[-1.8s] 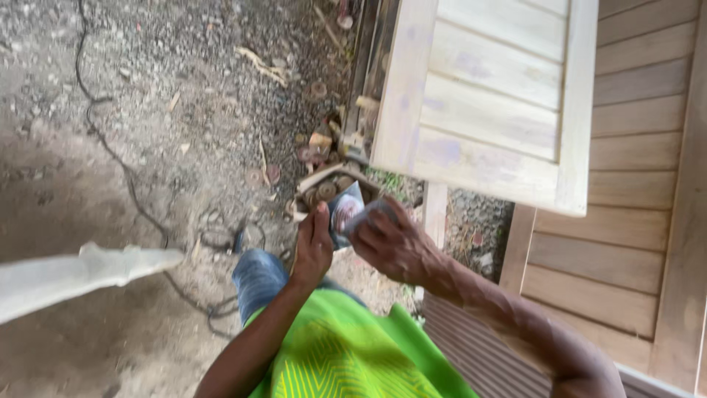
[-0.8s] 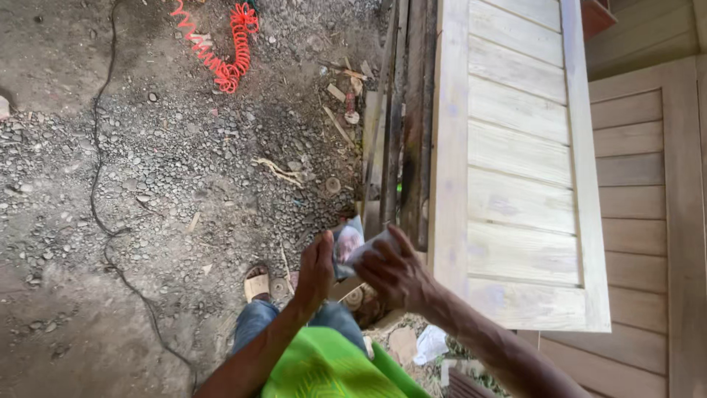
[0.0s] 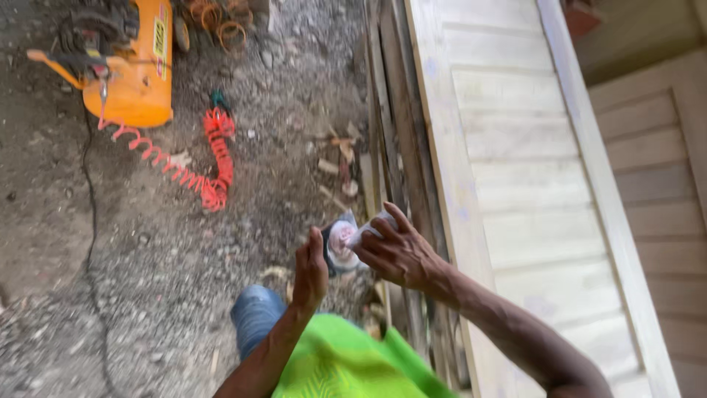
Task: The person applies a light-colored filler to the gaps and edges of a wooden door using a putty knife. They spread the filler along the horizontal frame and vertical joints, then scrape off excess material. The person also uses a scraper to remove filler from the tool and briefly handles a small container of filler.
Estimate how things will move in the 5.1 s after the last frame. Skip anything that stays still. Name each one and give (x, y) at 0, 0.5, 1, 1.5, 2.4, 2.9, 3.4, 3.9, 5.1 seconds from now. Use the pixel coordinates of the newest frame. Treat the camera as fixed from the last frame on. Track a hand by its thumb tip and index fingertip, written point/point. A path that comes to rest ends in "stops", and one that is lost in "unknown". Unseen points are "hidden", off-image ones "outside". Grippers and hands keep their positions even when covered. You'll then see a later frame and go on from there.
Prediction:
metal scraper blade with pink filler: (341, 243) (322, 79) outside outside outside outside outside outside outside
dark metal scraper blade: (370, 229) (348, 53) outside outside outside outside outside outside outside
left hand: (316, 231)/(340, 244) (299, 55)/(322, 76) outside outside outside outside outside outside outside
right hand: (367, 260)/(351, 254) (343, 86)/(324, 67) outside outside outside outside outside outside outside

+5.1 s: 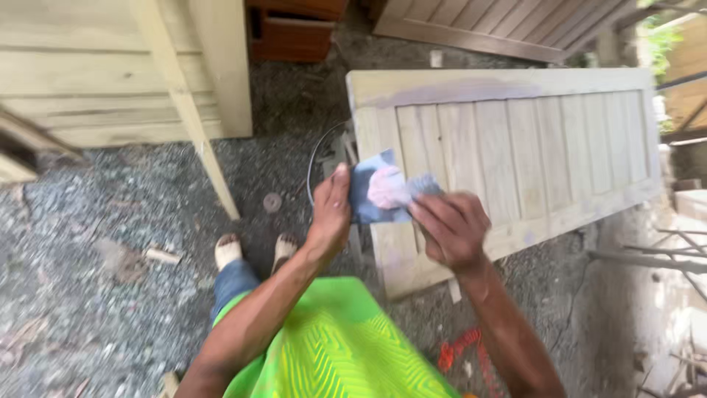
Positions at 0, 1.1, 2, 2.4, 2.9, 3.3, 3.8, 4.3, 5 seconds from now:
metal scraper blade with pink filler: (378, 188) (374, 191) (374, 176) (372, 174) (370, 190) (362, 168) (371, 205) (364, 210) (359, 191)
dark metal scraper blade: (421, 192) (403, 190) (397, 192) (396, 177) (404, 201) (394, 229) (414, 208) (396, 224) (399, 219)
left hand: (346, 173)/(365, 191) (350, 184)/(360, 201) (349, 153)/(366, 173) (347, 163)/(352, 190) (348, 159)/(371, 174) (327, 146)/(354, 149) (366, 202)/(376, 193) (346, 169)/(369, 191) (332, 165)/(345, 183)
right hand: (414, 223)/(413, 213) (393, 231)/(389, 215) (388, 233)/(380, 218) (387, 215)/(385, 197) (396, 226)/(397, 215) (408, 228)/(419, 214) (426, 211)/(435, 203) (382, 246)/(388, 238) (384, 244)/(382, 233)

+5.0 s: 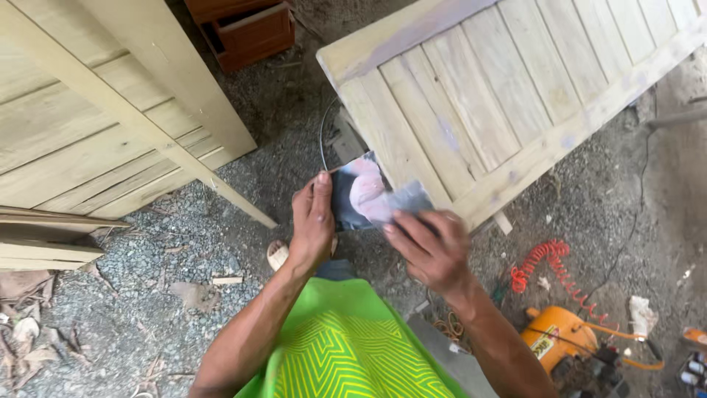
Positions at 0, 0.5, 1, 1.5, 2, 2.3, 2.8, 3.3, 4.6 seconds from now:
metal scraper blade with pink filler: (360, 192) (365, 190) (355, 194) (383, 196) (413, 84) (432, 64) (423, 54) (449, 25) outside
dark metal scraper blade: (408, 206) (397, 192) (415, 207) (409, 202) (448, 130) (449, 105) (465, 54) (455, 16) (461, 2)
left hand: (324, 181)/(346, 189) (327, 179)/(349, 188) (318, 172)/(340, 180) (363, 152)/(384, 168) (381, 69)/(392, 74) (411, 47)/(417, 58) (421, 35)/(419, 54) (450, 5)/(458, 33) outside/(475, 8)
right hand: (403, 235)/(396, 227) (404, 223)/(406, 212) (402, 218)/(409, 202) (419, 177)/(417, 179) (456, 131)/(459, 129) (456, 102)/(460, 103) (474, 54)/(482, 62) (445, 28)/(451, 4) outside/(459, 14)

